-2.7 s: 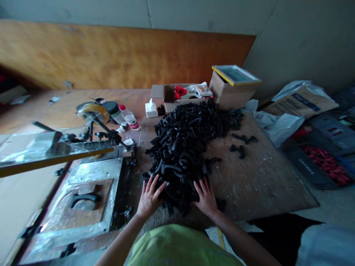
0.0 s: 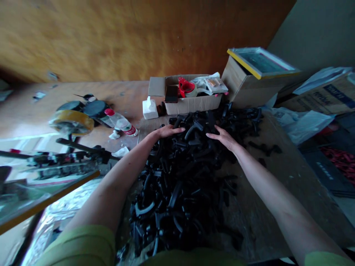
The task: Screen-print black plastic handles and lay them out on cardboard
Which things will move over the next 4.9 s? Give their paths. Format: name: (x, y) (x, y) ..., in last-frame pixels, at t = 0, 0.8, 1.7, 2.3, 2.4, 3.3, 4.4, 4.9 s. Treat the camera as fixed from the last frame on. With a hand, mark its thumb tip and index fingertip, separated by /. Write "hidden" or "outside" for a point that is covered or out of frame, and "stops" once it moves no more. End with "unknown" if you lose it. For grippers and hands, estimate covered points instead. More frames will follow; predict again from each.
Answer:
pile of black plastic handles: (186, 177) (189, 182) (176, 197) (172, 189) stops
left hand: (185, 131)/(182, 135) (159, 188)/(171, 171) outside outside outside outside unknown
right hand: (207, 135)/(206, 126) (193, 205)/(190, 182) (170, 199)/(169, 175) outside outside/(146, 263) outside/(116, 250) (106, 253)/(107, 233) (113, 250)/(121, 229)

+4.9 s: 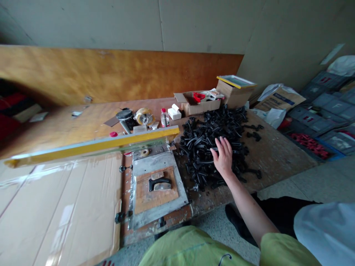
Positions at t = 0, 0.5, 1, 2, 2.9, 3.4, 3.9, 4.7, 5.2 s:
yellow-edged printing screen: (114, 146) (114, 146) (114, 146) (140, 190) (152, 184) (152, 184) (134, 139) (117, 145) (117, 145)
curved black plastic handle: (160, 181) (160, 181) hidden hidden hidden hidden (155, 182) (94, 217) (77, 230)
right hand: (212, 150)/(214, 140) (198, 151)/(197, 144) (146, 200)/(142, 183) (154, 163)/(152, 150) (153, 188)/(152, 190) (144, 170)/(142, 159) (160, 180)/(165, 178) (205, 162)/(206, 164) (162, 184)/(153, 184)

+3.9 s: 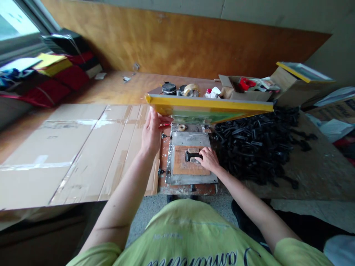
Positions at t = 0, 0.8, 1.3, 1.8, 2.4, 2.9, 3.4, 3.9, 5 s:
yellow-edged printing screen: (205, 109) (199, 110) (199, 110) (195, 154) (191, 155) (191, 155) (200, 132) (204, 111) (204, 111)
ink-covered squeegee: hidden hidden hidden (192, 131) (191, 143) (191, 143) (193, 117) stops
curved black plastic handle: (194, 155) (142, 165) (142, 169) stops
curved black plastic handle: hidden hidden (195, 158) hidden hidden hidden (195, 156) (173, 166) hidden
left hand: (152, 113)/(164, 114) (145, 171)/(141, 173) (153, 124)/(157, 124) (164, 155)/(167, 153) (170, 164)/(166, 158) (170, 164)/(167, 158) (153, 127)/(165, 127) (178, 164)/(183, 169) unknown
right hand: (197, 155)/(201, 155) (243, 153)/(242, 155) (199, 158)/(191, 156) (217, 147)/(211, 142) (197, 159)/(194, 160) (193, 160)/(191, 158) (210, 139)/(212, 140) (181, 169)/(180, 169) (206, 155)/(207, 151)

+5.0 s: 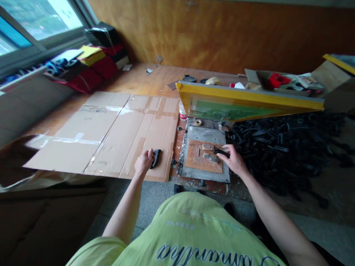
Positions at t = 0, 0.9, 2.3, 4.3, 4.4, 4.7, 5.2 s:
yellow-edged printing screen: (236, 105) (209, 151) (227, 119) (213, 148) (208, 151) (205, 151) (205, 151)
ink-covered squeegee: (216, 111) (216, 111) (216, 111) (216, 111) (216, 111) (208, 137) (208, 139)
curved black plastic handle: (222, 151) hidden (145, 159) stops
right hand: (221, 153)/(222, 149) (224, 133)/(227, 126) (226, 137)/(227, 139) unknown

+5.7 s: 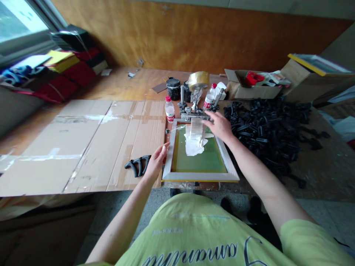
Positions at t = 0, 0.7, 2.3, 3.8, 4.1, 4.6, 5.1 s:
yellow-edged printing screen: (198, 151) (200, 102) (200, 145) (204, 130) (206, 103) (221, 103) (221, 103)
ink-covered squeegee: (197, 126) hidden (200, 114) stops
curved black plastic handle: hidden (188, 153) (127, 170) stops
curved black plastic handle: hidden hidden hidden (198, 151) (197, 150) (140, 166) (120, 176)
left hand: (166, 147)/(170, 145) (188, 157)/(192, 162) (161, 141)/(170, 140) (156, 122)/(169, 122) (165, 120)/(173, 119) (150, 161)/(154, 167) (126, 172)/(128, 180)
right hand: (207, 121)/(208, 113) (190, 155)/(193, 155) (225, 134)/(221, 129) (215, 133)/(217, 133) (198, 151)/(202, 151) (209, 150)/(209, 150) (223, 152)/(223, 146)

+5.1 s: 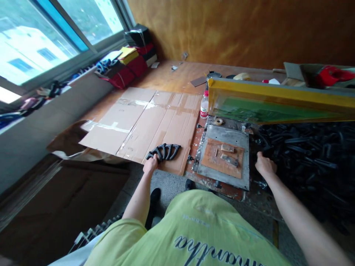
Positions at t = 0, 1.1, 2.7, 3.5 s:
yellow-edged printing screen: (272, 103) (272, 103) (272, 103) (243, 148)
curved black plastic handle: (176, 151) (175, 150) (175, 95) (175, 95)
curved black plastic handle: (170, 151) (169, 149) (171, 94) (171, 94)
curved black plastic handle: (164, 151) (164, 148) (168, 94) (168, 94)
curved black plastic handle: (159, 153) (159, 150) (164, 94) (164, 94)
curved black plastic handle: (152, 156) (152, 154) (161, 95) (161, 95)
left hand: (157, 153)/(157, 161) (174, 156)/(167, 152) (178, 108)/(175, 102) (204, 127)/(205, 129)
right hand: (257, 162)/(257, 156) (231, 154)/(234, 151) unknown

